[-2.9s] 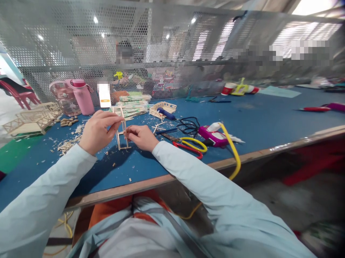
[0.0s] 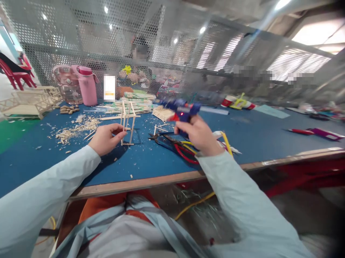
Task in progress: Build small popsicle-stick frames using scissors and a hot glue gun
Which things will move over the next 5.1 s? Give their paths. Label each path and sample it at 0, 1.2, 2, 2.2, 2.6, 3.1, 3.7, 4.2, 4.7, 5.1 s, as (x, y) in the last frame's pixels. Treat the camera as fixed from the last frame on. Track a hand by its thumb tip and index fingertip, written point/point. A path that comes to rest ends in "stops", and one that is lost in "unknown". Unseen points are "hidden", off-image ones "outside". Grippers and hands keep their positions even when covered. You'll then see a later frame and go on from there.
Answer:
blue hot glue gun: (182, 113) (152, 144) (151, 141) (153, 141) (177, 103) (169, 116) stops
short wooden stick: hidden hidden hidden hidden hidden hidden (146, 119) (136, 133) (136, 132) (134, 144)
right hand: (177, 118)/(171, 118) (152, 151)/(154, 151) (152, 147)/(150, 143) (156, 147)/(153, 144) (176, 111)/(178, 103) (165, 122)/(162, 122) (145, 121)/(144, 122) (130, 135)/(132, 139) (136, 139)/(134, 135) (136, 144)/(134, 145)

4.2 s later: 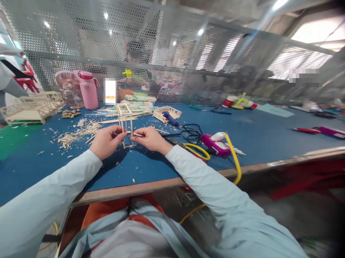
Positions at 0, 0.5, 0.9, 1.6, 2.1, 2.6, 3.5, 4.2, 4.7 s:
short wooden stick: (137, 135) (138, 135) (135, 147) (135, 146) (136, 145) (134, 146) (135, 145) (141, 148) (163, 121)
left hand: (126, 133)/(125, 134) (127, 136)/(125, 137) (126, 136)/(124, 136) (125, 136)/(124, 137) (126, 137)/(125, 137) (136, 139)/(132, 137) (133, 137)/(130, 139) (134, 137)/(131, 135) (128, 130)/(127, 130)
right hand: (131, 138)/(133, 141) (137, 142)/(135, 138) (137, 147)/(135, 148) (138, 146)/(136, 147) (140, 146)/(139, 147) (138, 147)/(137, 148) (139, 144)/(136, 145) (145, 146)/(142, 148) (166, 120)/(165, 123)

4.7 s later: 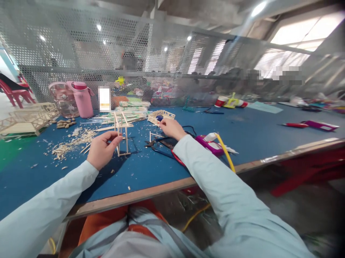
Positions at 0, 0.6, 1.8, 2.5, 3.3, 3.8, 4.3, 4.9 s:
wooden stick frame: (122, 133) (125, 134) (130, 143) (131, 142) (123, 135) stops
left hand: (122, 137)/(121, 137) (118, 125)/(119, 126) (125, 133)/(127, 137) (126, 133)/(127, 136) (123, 138)/(124, 135) (123, 138)/(125, 135) (124, 139)/(125, 136) (125, 142)/(124, 139)
right hand: (161, 124)/(160, 127) (146, 114)/(140, 105) (125, 133)/(124, 133) (126, 132)/(124, 132) (126, 134)/(127, 136) (127, 135)/(128, 137) (128, 136)/(127, 138) (136, 140)/(128, 135)

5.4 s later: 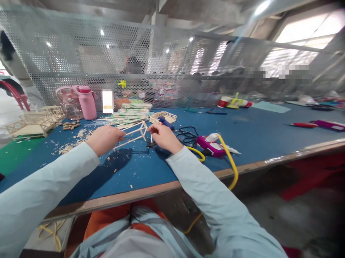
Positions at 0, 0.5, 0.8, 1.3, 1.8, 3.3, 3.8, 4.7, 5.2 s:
red-handled scissors: (154, 145) (169, 150) (167, 138) (175, 147) stops
left hand: (123, 137)/(122, 139) (122, 145)/(123, 149) (125, 140)/(126, 140) (107, 146)/(109, 144) (114, 151)/(114, 152) (114, 151)/(114, 152) (114, 149)/(113, 150) (98, 140)/(104, 141) (108, 150)/(113, 148)
right hand: (154, 136)/(150, 133) (170, 154)/(170, 150) (167, 146)/(169, 141) (123, 155)/(122, 155) (123, 150)/(124, 151) (151, 147)/(147, 147) (147, 148)/(143, 150) (148, 150)/(148, 148) (145, 141)/(143, 142)

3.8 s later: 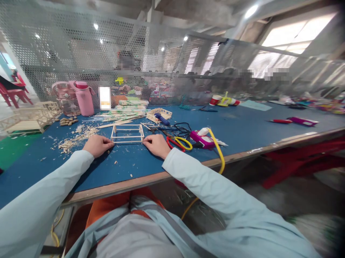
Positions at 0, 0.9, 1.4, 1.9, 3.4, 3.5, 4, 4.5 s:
wooden stick frame: (127, 134) (128, 134) (124, 133) (121, 132) (120, 132) (121, 132) (127, 133) (128, 133)
left hand: (113, 143)/(112, 144) (98, 135)/(103, 136) (107, 144)/(112, 143) (103, 141)/(106, 141) (105, 133)/(106, 119) (106, 133)/(106, 121) (113, 140)/(113, 129) (117, 136)/(113, 136)
right hand: (145, 142)/(141, 144) (146, 144)/(145, 142) (143, 136)/(141, 137) (145, 137)/(139, 135) (135, 138)/(137, 138) (137, 136)/(137, 136) (146, 130)/(141, 125) (148, 125)/(146, 125)

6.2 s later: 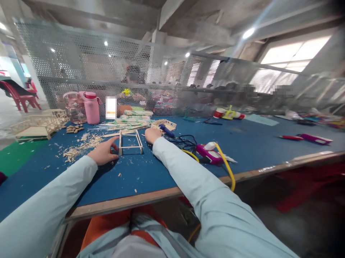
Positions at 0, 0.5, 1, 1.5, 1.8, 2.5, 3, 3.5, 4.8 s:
wooden stick frame: (130, 143) (130, 142) (130, 142) (130, 142) (130, 142) (130, 142) (130, 142) (130, 142) (128, 127)
long wooden stick: hidden hidden (143, 145) (137, 157) (137, 157) (134, 155) (132, 153) (132, 158) (135, 161)
left hand: (118, 156)/(120, 137) (120, 156)/(121, 139) (111, 153)/(117, 138) (111, 153)/(116, 139) (110, 150)/(114, 139) (122, 156)/(119, 154) (109, 148)/(114, 152) (113, 143)/(113, 142) (110, 138)/(115, 137)
right hand: (146, 137)/(146, 135) (148, 139)/(144, 136) (145, 145)/(141, 145) (146, 146)/(148, 150) (170, 154)/(171, 151) (147, 154)/(147, 156) (143, 152)/(143, 154) (142, 155)/(141, 156) (150, 126)/(150, 124)

